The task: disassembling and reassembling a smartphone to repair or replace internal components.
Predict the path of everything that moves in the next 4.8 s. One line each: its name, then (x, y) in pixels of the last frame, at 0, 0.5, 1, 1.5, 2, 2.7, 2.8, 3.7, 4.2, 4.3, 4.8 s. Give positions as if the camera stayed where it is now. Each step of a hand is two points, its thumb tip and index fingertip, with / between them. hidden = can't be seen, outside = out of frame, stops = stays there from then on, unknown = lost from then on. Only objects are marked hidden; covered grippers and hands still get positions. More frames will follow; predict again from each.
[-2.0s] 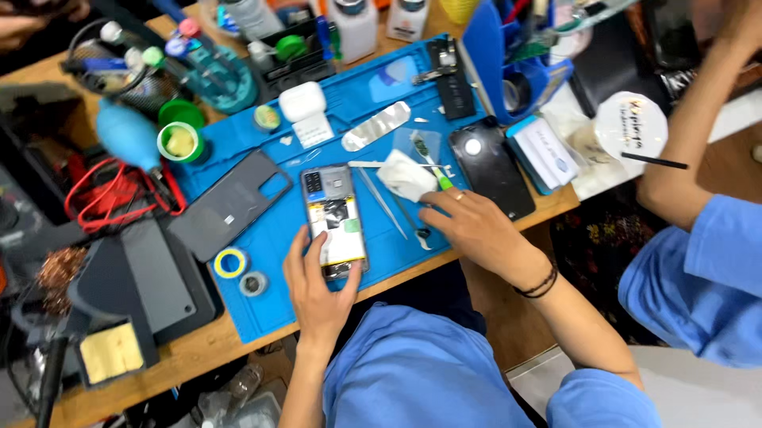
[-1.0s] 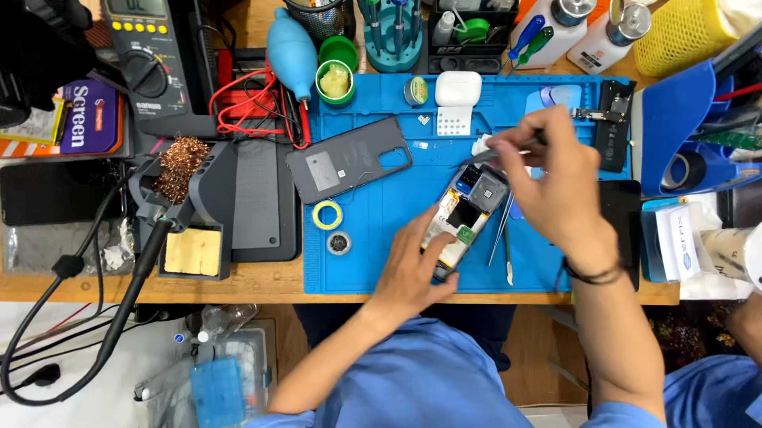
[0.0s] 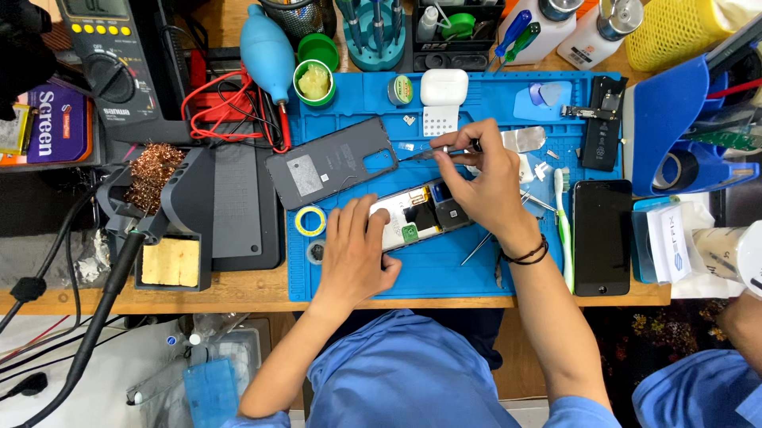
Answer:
silver precision screwdriver: (443, 151) (486, 156) (488, 173) (489, 174) (489, 174) (492, 177) (493, 177) (489, 187) stops
left hand: (379, 255)/(385, 222) (410, 244)/(395, 196) (411, 239)/(403, 195) (410, 240)/(403, 195) (414, 239)/(419, 180) (429, 184)/(433, 179) (429, 185)/(431, 179) (430, 185)/(431, 187) (434, 188)/(434, 188) (433, 187)/(434, 191) (413, 181)/(408, 188)
right hand: (438, 150)/(461, 149) (483, 149)/(516, 148) (489, 164)/(519, 167) (491, 159)/(519, 164) (492, 162)/(519, 166) (506, 162)/(534, 169) (509, 163)/(537, 170) (490, 180)/(527, 182) (492, 182)/(529, 185) (493, 182)/(530, 185) (494, 176)/(528, 187)

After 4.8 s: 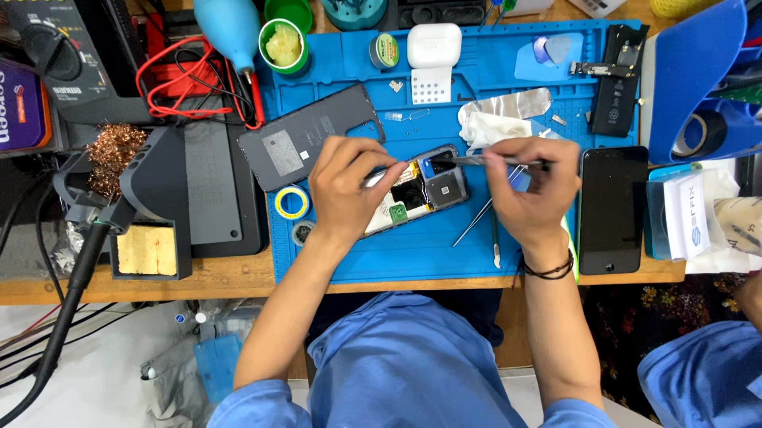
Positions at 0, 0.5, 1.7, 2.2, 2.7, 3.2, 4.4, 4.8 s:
silver precision screwdriver: (491, 160) (473, 155) hidden hidden (471, 144) (486, 170) (518, 139) (450, 133)
left hand: (399, 156)/(393, 164) (398, 154)/(402, 164) (399, 165)/(396, 152) (397, 164)/(398, 155) (402, 172)/(401, 162) (393, 166)/(400, 158) (399, 125)/(407, 118) (347, 151)/(348, 133)
right hand: (489, 148)/(527, 159) (455, 149)/(474, 155) (421, 152)/(421, 130) (420, 150)/(422, 137) (446, 149)/(439, 119) (469, 165)/(492, 142) (514, 124)/(532, 107) (435, 126)/(426, 105)

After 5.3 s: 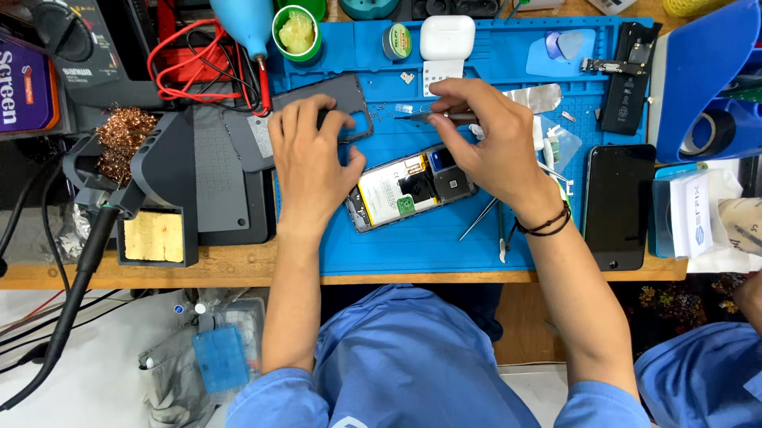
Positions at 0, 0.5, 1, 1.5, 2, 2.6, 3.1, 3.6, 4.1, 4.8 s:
silver precision screwdriver: (452, 117) (484, 138) (487, 148) (486, 152) (484, 165) (492, 173) (461, 176) hidden hidden hidden
left hand: (345, 147)/(346, 133) (404, 136)/(402, 135) (408, 144)/(406, 147) (411, 146)/(407, 150) (418, 150)/(411, 155) (385, 148)/(408, 141) (337, 138)/(373, 125) (330, 134)/(364, 123) (340, 128)/(364, 124) (370, 109)/(375, 116)
right hand: (436, 113)/(431, 88) (479, 126)/(496, 104) (477, 143)/(497, 115) (475, 146)/(496, 119) (473, 169)/(473, 150) (478, 178)/(471, 157) (464, 179)/(439, 164) (446, 159)/(451, 142) (450, 164)/(447, 148) (446, 178)/(428, 149)

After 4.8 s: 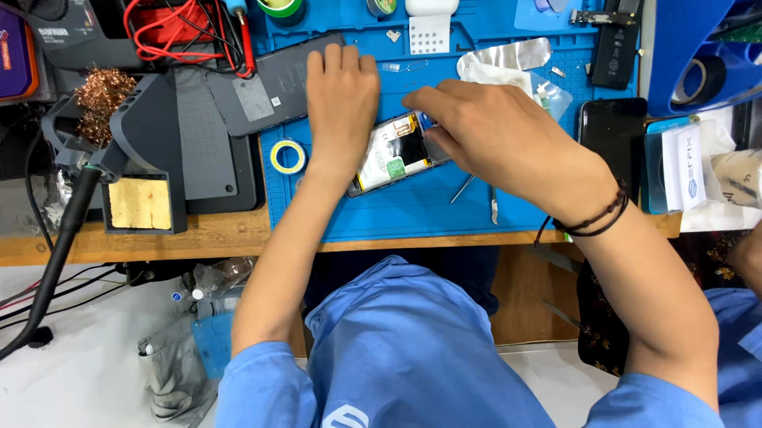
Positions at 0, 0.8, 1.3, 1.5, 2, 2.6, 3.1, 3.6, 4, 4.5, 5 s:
silver precision screwdriver: hidden hidden (451, 120) (471, 115) (472, 131) (468, 142) (466, 149) (477, 143) (487, 140) (482, 149) (473, 153)
left hand: (356, 72)/(361, 80) (387, 105)/(376, 106) (401, 116)/(402, 113) (405, 116)/(406, 113) (418, 126)/(416, 127) (418, 133)/(409, 135) (387, 149)/(408, 110) (387, 130)/(404, 104) (423, 140)/(426, 136) (423, 142)/(422, 144) (392, 133)/(411, 124)
right hand: (433, 134)/(413, 104) (439, 135)/(417, 114) (444, 130)/(417, 99) (462, 125)/(431, 81) (464, 137)/(435, 98) (449, 156)/(416, 135) (455, 156)/(430, 130) (465, 154)/(440, 122) (479, 143)/(467, 108) (470, 157)/(446, 127) (462, 160)/(441, 137)

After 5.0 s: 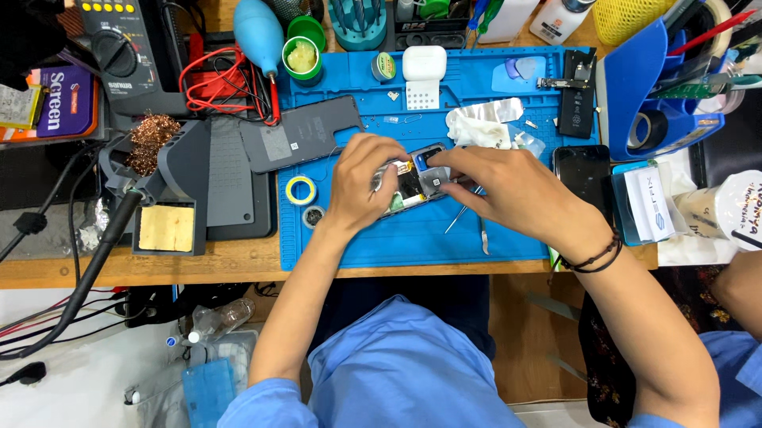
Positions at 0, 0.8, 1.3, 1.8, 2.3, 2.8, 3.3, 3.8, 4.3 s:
silver precision screwdriver: (460, 180) hidden hidden (481, 167) (482, 160) (479, 161) stops
left hand: (391, 167)/(408, 160) (366, 139)/(371, 134) (381, 137)/(380, 144) (414, 171)/(415, 170) (416, 187)/(426, 169) (415, 182)/(423, 174) (414, 181)/(421, 175) (415, 180)/(422, 174) (412, 176)/(420, 169)
right hand: (450, 186)/(432, 166) (437, 183)/(432, 174) (434, 195)/(417, 180) (467, 165)/(464, 145) (477, 153)/(480, 134) (472, 154)/(478, 134) (469, 160)/(472, 144) (471, 169)/(464, 153) (472, 164)/(469, 147)

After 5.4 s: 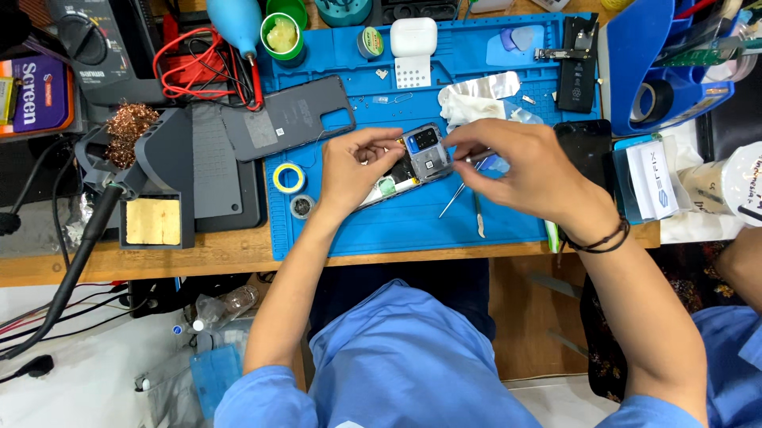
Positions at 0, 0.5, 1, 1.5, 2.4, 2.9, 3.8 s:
silver precision screwdriver: (472, 158) (458, 160) hidden hidden (461, 130) (462, 133) (457, 143)
left hand: (403, 153)/(400, 129) (397, 146)/(401, 128) (389, 138)/(401, 128) (396, 147)/(406, 128) (409, 151)/(407, 134) (408, 150)/(401, 131) (412, 156)/(409, 141)
right hand: (460, 158)/(443, 140) (445, 167)/(423, 151) (427, 159)/(426, 161) (428, 162)/(423, 154) (452, 132)/(438, 104) (453, 132)/(440, 104) (452, 153)/(432, 122)

